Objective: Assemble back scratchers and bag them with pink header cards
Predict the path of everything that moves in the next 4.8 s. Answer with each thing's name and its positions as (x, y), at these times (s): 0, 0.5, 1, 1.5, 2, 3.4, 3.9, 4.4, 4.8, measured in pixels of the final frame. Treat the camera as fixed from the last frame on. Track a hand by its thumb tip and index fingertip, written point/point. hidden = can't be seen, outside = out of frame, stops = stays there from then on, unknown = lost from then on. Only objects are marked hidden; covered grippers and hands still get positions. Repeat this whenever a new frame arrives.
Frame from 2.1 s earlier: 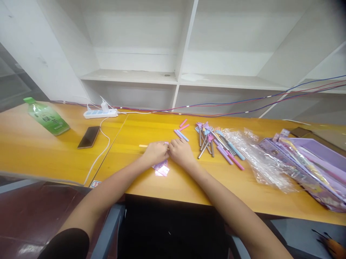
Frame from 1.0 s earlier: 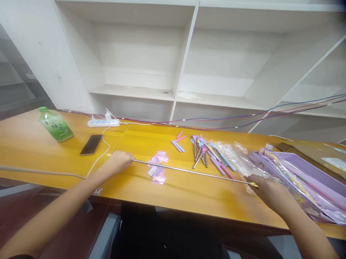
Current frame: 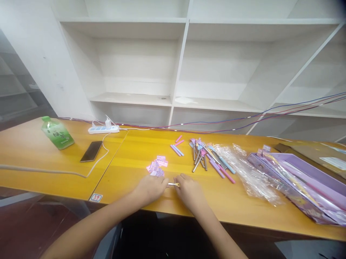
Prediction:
yellow telescopic back scratcher: (168, 185) (163, 188) (167, 173) (172, 182) (177, 182) (167, 187) (176, 190) (184, 202) (184, 193)
left hand: (165, 185)/(163, 186) (162, 189)/(163, 192) (145, 166)/(146, 171) (117, 168)/(119, 172) (122, 169)/(122, 173) (164, 190)/(161, 188) (126, 184)/(126, 187) (117, 189)/(118, 191) (121, 178)/(114, 184)
right hand: (176, 181)/(176, 185) (171, 188)/(172, 193) (197, 178)/(196, 182) (242, 196)/(245, 202) (243, 192)/(249, 201) (176, 185)/(177, 190) (240, 198)/(243, 205) (257, 207)/(268, 218) (259, 198)/(264, 206)

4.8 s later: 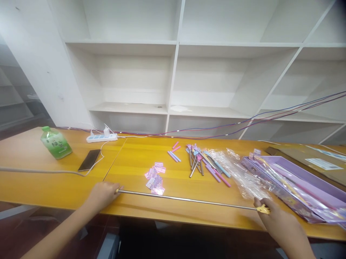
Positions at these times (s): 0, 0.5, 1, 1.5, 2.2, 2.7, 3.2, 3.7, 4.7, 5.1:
yellow telescopic back scratcher: (183, 199) (164, 165) (161, 162) (159, 157) (164, 162) (166, 162) (165, 163) (163, 157) (172, 158) (164, 155)
clear plastic sleeve bag: hidden hidden hidden hidden hidden hidden hidden (258, 148) (243, 138) (155, 143)
left hand: (120, 186)/(112, 192) (158, 168)/(158, 170) (156, 166)/(156, 164) (156, 159)/(157, 163) (162, 165)/(164, 165) (162, 166)/(163, 167) (162, 166)/(162, 169) (159, 163)/(166, 159) (177, 162)/(180, 163) (168, 159)/(169, 156)
right hand: (255, 201)/(261, 210) (177, 165)/(174, 163) (174, 166)/(171, 162) (172, 164)/(175, 166) (182, 157)/(184, 163) (231, 169)/(230, 169) (249, 180)/(250, 180) (264, 151)/(270, 149) (241, 164)/(247, 162) (167, 177)/(165, 174)

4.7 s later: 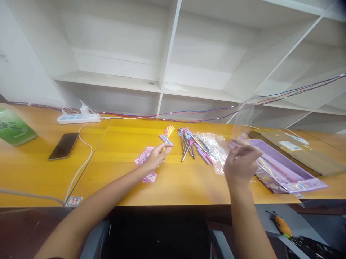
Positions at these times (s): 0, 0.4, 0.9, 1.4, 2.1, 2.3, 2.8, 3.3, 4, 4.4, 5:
yellow telescopic back scratcher: (165, 143) (156, 141) (150, 141) (146, 140) (162, 132) (156, 137) (158, 139) (157, 141) (160, 139) stops
clear plastic sleeve bag: (243, 122) (145, 126) (139, 135) (131, 154) (119, 147) (118, 147) (116, 146) (117, 144) (122, 143) stops
left hand: (170, 148)/(173, 148) (161, 145)/(161, 141) (151, 142)/(155, 146) (156, 151)/(153, 141) (144, 139)/(138, 134) (144, 139)/(136, 133) (140, 135)/(136, 134) (134, 131)/(140, 134) (139, 134)/(138, 134) stops
right hand: (235, 148)/(242, 147) (159, 164)/(156, 161) (155, 147)/(156, 148) (147, 160)/(148, 151) (168, 139)/(164, 145) (165, 142)/(164, 147) (167, 143)/(166, 142) (166, 145)/(168, 145) (169, 143)/(170, 142) stops

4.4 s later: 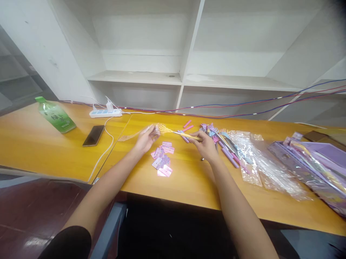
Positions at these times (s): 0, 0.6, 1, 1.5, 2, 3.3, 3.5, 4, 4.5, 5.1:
yellow telescopic back scratcher: (178, 133) (179, 134) (180, 133) (183, 133) (182, 133) (182, 133) (182, 135) (182, 134) (179, 134) (172, 136)
clear plastic sleeve bag: (139, 135) (141, 134) (148, 132) (151, 131) (152, 130) (151, 130) (150, 130) (151, 130) (151, 129) (149, 129)
left hand: (155, 126)/(155, 127) (156, 127)/(156, 127) (157, 128)/(159, 128) (156, 128)/(158, 129) (156, 127)/(158, 128) (157, 127)/(156, 128) (156, 127)/(155, 128) (161, 130)/(159, 129) (162, 131)/(159, 129) (162, 134)/(156, 128)
right hand: (189, 137)/(191, 137) (188, 138)/(191, 137) (189, 137)/(192, 137) (192, 137)/(194, 136) (191, 138)/(193, 137) (191, 139)/(195, 138) (191, 140)/(194, 139) (192, 137)/(195, 137) (187, 139)/(190, 139) (180, 143)/(182, 143)

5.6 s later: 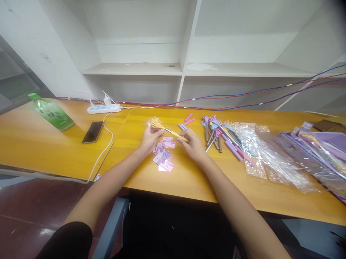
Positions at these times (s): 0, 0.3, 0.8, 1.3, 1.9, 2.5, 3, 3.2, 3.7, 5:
yellow telescopic back scratcher: (170, 131) (166, 129) (161, 131) (156, 127) (160, 126) (158, 125) (159, 126) (159, 126) (155, 126) (162, 127)
clear plastic sleeve bag: (150, 123) (146, 122) (151, 125) (141, 120) (153, 119) (152, 118) (155, 121) (155, 121) (151, 121) (158, 122)
left hand: (166, 130)/(160, 125) (160, 127)/(154, 124) (170, 137)/(165, 132) (163, 132)/(158, 129) (176, 147)/(173, 140) (171, 133)/(170, 137) (171, 135)/(170, 140) (170, 133)/(168, 138) (168, 132)/(166, 137) (177, 145)/(177, 141)
right hand: (177, 138)/(179, 138) (179, 135)/(179, 134) (175, 138)/(178, 137) (175, 139)/(176, 137) (173, 142)/(174, 142) (172, 146)/(171, 140) (170, 150)/(170, 148) (172, 148)/(168, 145) (176, 144)/(173, 144) (173, 143)/(177, 150)

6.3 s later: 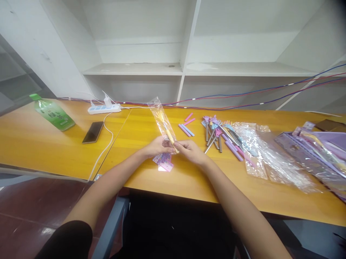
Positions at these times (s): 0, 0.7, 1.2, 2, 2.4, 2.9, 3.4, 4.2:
yellow telescopic back scratcher: (166, 128) (180, 149) (166, 163) (157, 165) (157, 166) (160, 170) (163, 168) (161, 172)
clear plastic sleeve bag: (163, 124) (180, 143) (165, 157) (157, 161) (158, 163) (158, 166) (161, 164) (160, 167)
pink header card: hidden hidden hidden hidden (179, 135) (170, 142) (173, 139) (181, 131)
left hand: (175, 152)/(175, 144) (180, 160)/(182, 159) (169, 135)/(169, 128) (163, 128)/(163, 125) (165, 129)/(163, 128) (169, 134)/(170, 132) (170, 138)/(170, 130) (169, 144)/(175, 132)
right hand: (173, 144)/(178, 153) (181, 133)/(184, 138) (168, 150)/(168, 149) (172, 148)/(170, 141) (177, 135)/(180, 139) (173, 142)/(171, 145) (175, 140)/(172, 142) (179, 134)/(179, 131)

